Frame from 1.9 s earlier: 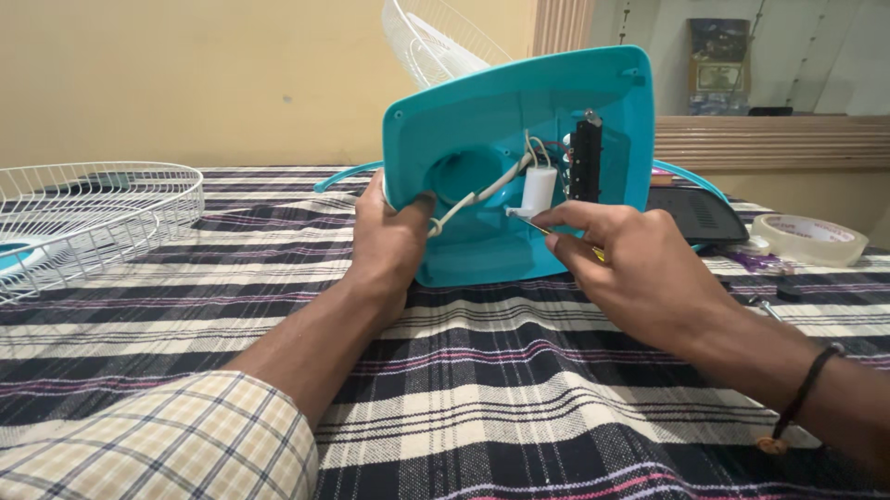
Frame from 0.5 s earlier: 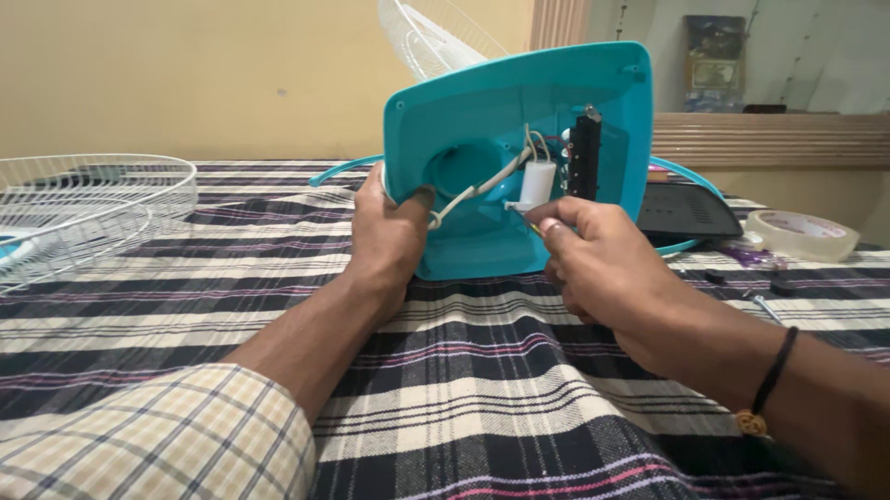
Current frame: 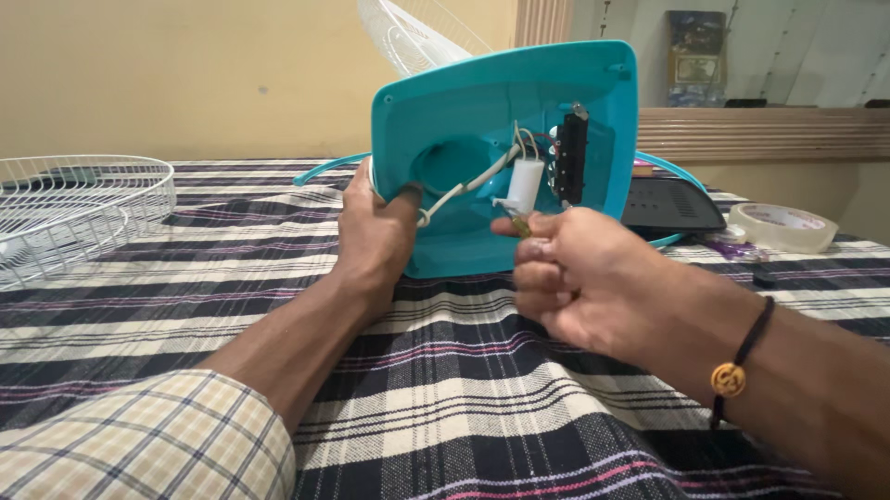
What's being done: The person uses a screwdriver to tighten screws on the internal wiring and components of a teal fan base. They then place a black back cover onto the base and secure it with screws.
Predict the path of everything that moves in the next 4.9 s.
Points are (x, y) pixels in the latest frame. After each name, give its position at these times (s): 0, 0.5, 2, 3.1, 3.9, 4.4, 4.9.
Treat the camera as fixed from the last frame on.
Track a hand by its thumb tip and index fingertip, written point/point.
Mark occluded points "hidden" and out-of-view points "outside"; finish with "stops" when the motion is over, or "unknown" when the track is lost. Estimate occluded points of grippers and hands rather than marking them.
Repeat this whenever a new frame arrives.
yellow-handled screwdriver: (526, 229) (542, 234) (532, 231) (578, 244) (640, 274) (632, 276) (624, 298)
teal table fan: (503, 162) (497, 160) (496, 164) (492, 162) (483, 157) stops
left hand: (417, 187)/(411, 163) (412, 186)/(412, 159) (413, 194)/(408, 162) (409, 186)/(404, 163) (512, 197)/(516, 186) (507, 257)/(511, 249) (506, 248)/(506, 220)
right hand: (534, 223)/(503, 232) (548, 207)/(523, 227) (524, 232)/(512, 237) (565, 211)/(542, 232) (599, 255)/(608, 270) (584, 273)/(595, 264) (579, 278)/(584, 274)

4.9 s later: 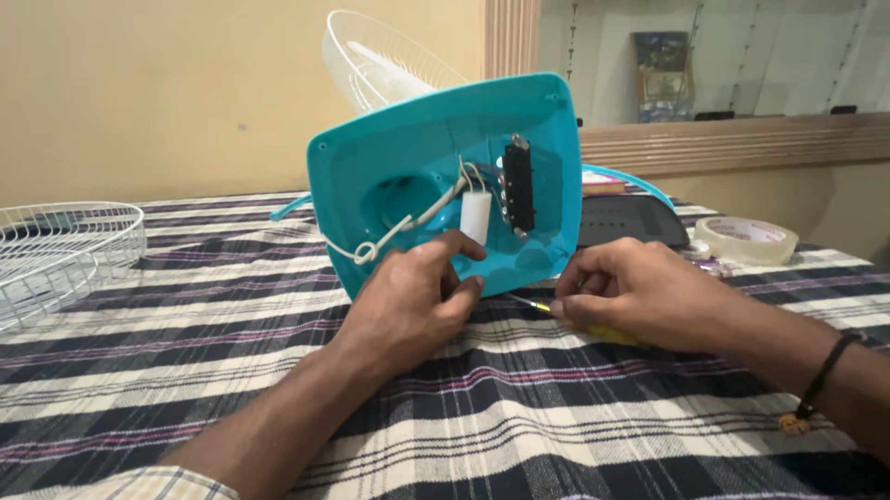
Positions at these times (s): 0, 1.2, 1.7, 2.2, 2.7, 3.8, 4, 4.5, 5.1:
yellow-handled screwdriver: (595, 328) (670, 337) stops
black vented base cover: (626, 221) (626, 221) (626, 221) (626, 221) (644, 221) (706, 189) (718, 152) (725, 146) (816, 114)
left hand: (477, 284)/(476, 255) (660, 237)/(653, 206) (658, 257)/(639, 221) (658, 256)/(633, 220) (653, 240)/(629, 203) (654, 200)/(615, 185) (668, 168)/(621, 166) (647, 149)/(636, 121) (746, 129)/(771, 72)
right hand: (552, 309)/(557, 303) (659, 252)/(659, 263) (719, 239)/(713, 239) (678, 239)/(686, 251) (694, 235)/(700, 247) (847, 200)/(827, 200) (858, 174)/(840, 176) (849, 154)/(828, 178) outside/(835, 115)

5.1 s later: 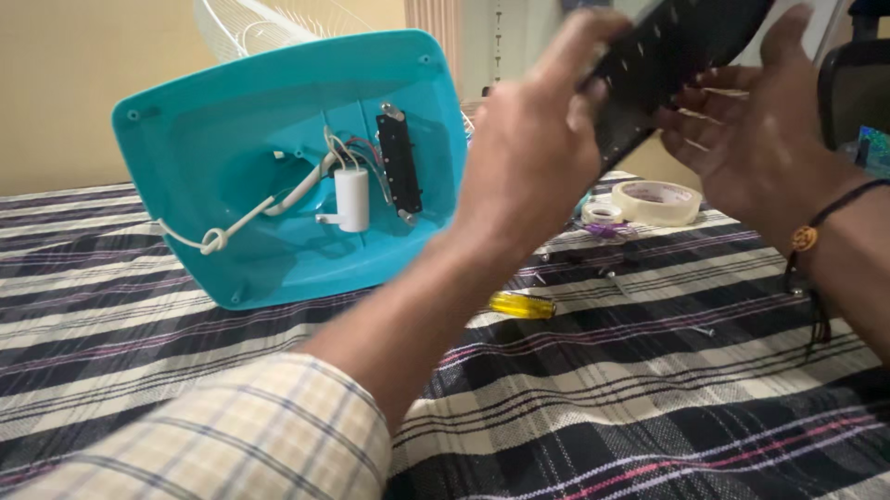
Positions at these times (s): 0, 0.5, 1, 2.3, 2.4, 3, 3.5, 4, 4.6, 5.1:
black vented base cover: (665, 67) (615, 140) (609, 124) (453, 152) (440, 159) (304, 177) (260, 210) (263, 209) (256, 204) (263, 210)
left hand: (601, 83)/(617, 20) (561, 214)/(625, 179) (556, 157)/(498, 168) (418, 29)/(426, 7) (405, 35)/(405, 9) (26, 159)/(73, 187) (174, 193)/(94, 138) (190, 196)/(104, 129) (161, 179)/(86, 132) (163, 190)/(102, 143)
right hand: (805, 14)/(699, 75) (751, 79)/(673, 85) (724, 143)/(697, 150) (575, 51)/(549, 72) (561, 63)/(532, 73) (465, 131)/(456, 123) (413, 166)/(412, 158) (420, 175)/(456, 168) (419, 179)/(428, 155) (411, 185)/(397, 193)

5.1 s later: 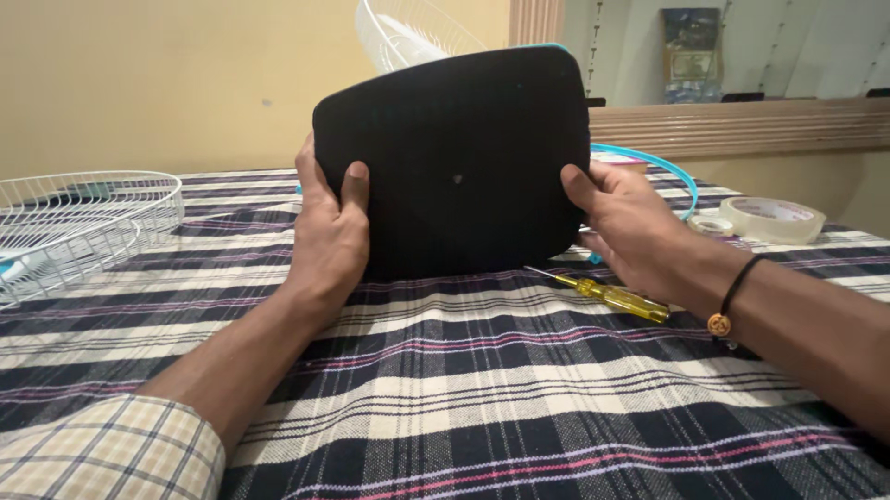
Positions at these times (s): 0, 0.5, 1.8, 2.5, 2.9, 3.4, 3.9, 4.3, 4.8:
black vented base cover: (458, 178) (449, 173) (445, 174) (446, 186) (447, 191) (463, 196) (441, 169) (442, 178) (442, 178)
left hand: (362, 158)/(317, 117) (347, 159)/(312, 132) (369, 144)/(290, 113) (542, 108)/(504, 24) (538, 104)/(500, 23) (530, 127)/(498, 24) (529, 196)/(531, 99) (555, 202)/(562, 189) (600, 192)/(611, 171)
right hand: (569, 168)/(543, 176) (562, 154)/(536, 172) (538, 235)/(540, 191) (536, 237)/(535, 185) (540, 226)/(537, 184) (545, 237)/(539, 201) (582, 213)/(580, 195) (627, 196)/(616, 200) (761, 181)/(747, 185)

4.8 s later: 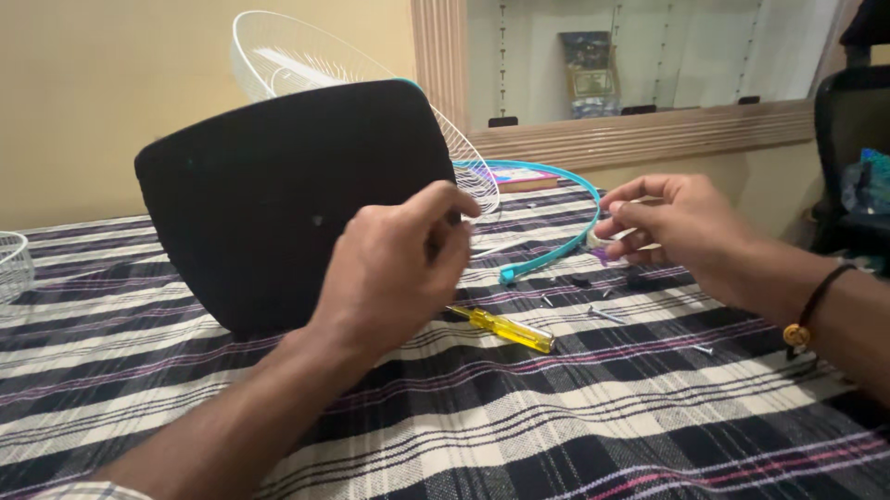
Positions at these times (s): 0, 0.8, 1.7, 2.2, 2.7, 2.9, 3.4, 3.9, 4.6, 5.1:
small black rubber foot: hidden hidden (538, 230) (546, 235) (547, 228) (547, 229) (550, 231) (552, 233) (566, 210) (564, 213)
small silver screw: hidden hidden (544, 293) (583, 229) (556, 226) (553, 228) (555, 229) hidden hidden (573, 208)
left hand: (460, 236)/(470, 214) (578, 286)/(571, 279) (532, 237)/(538, 219) (537, 243)/(535, 232) (543, 235)/(543, 222) (544, 239)/(545, 224) (545, 238)/(547, 226) (548, 242)/(550, 228) (557, 213)/(561, 203) (546, 207)/(559, 220)
right hand: (613, 209)/(604, 212) (604, 235)/(596, 237) (549, 297)/(550, 283) (595, 223)/(584, 224) (570, 226)/(563, 225) (564, 233)/(562, 229) (565, 228)/(561, 231) (558, 232)/(562, 227) (570, 218)/(569, 213) (575, 219)/(566, 212)

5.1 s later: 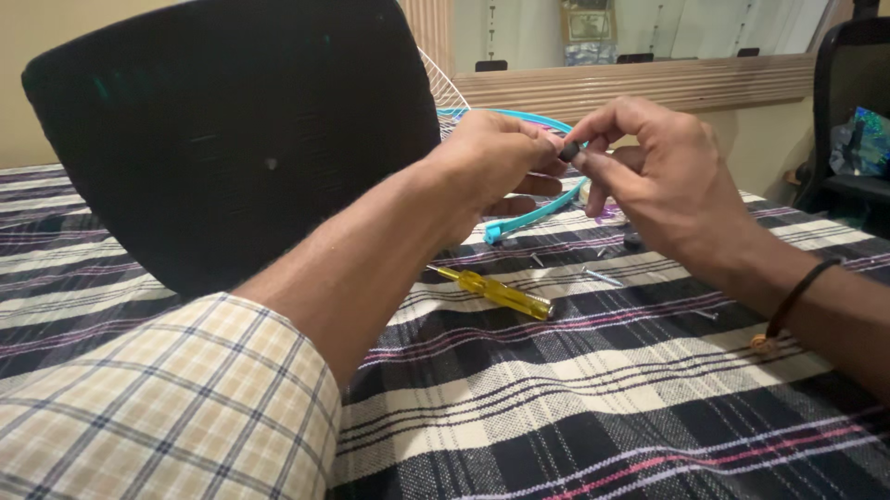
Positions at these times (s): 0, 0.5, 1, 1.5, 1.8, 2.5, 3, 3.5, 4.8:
small black rubber foot: (570, 150) (562, 120) (573, 147) (580, 127) (600, 114) (546, 165) (469, 74) (411, 12) outside
left hand: (550, 143)/(563, 159) (548, 110)/(540, 129) (561, 134)/(571, 172) (552, 123)/(557, 147) (547, 96)/(536, 80) outside (411, 55)/outside (400, 41)/outside (404, 43)/outside
right hand: (583, 154)/(573, 147) (588, 141)/(581, 111) (591, 145)/(576, 140) (590, 135)/(581, 132) (601, 122)/(596, 121) (551, 166)/(553, 174) (485, 85)/(479, 86) (414, 21)/(413, 21) (408, 4)/outside

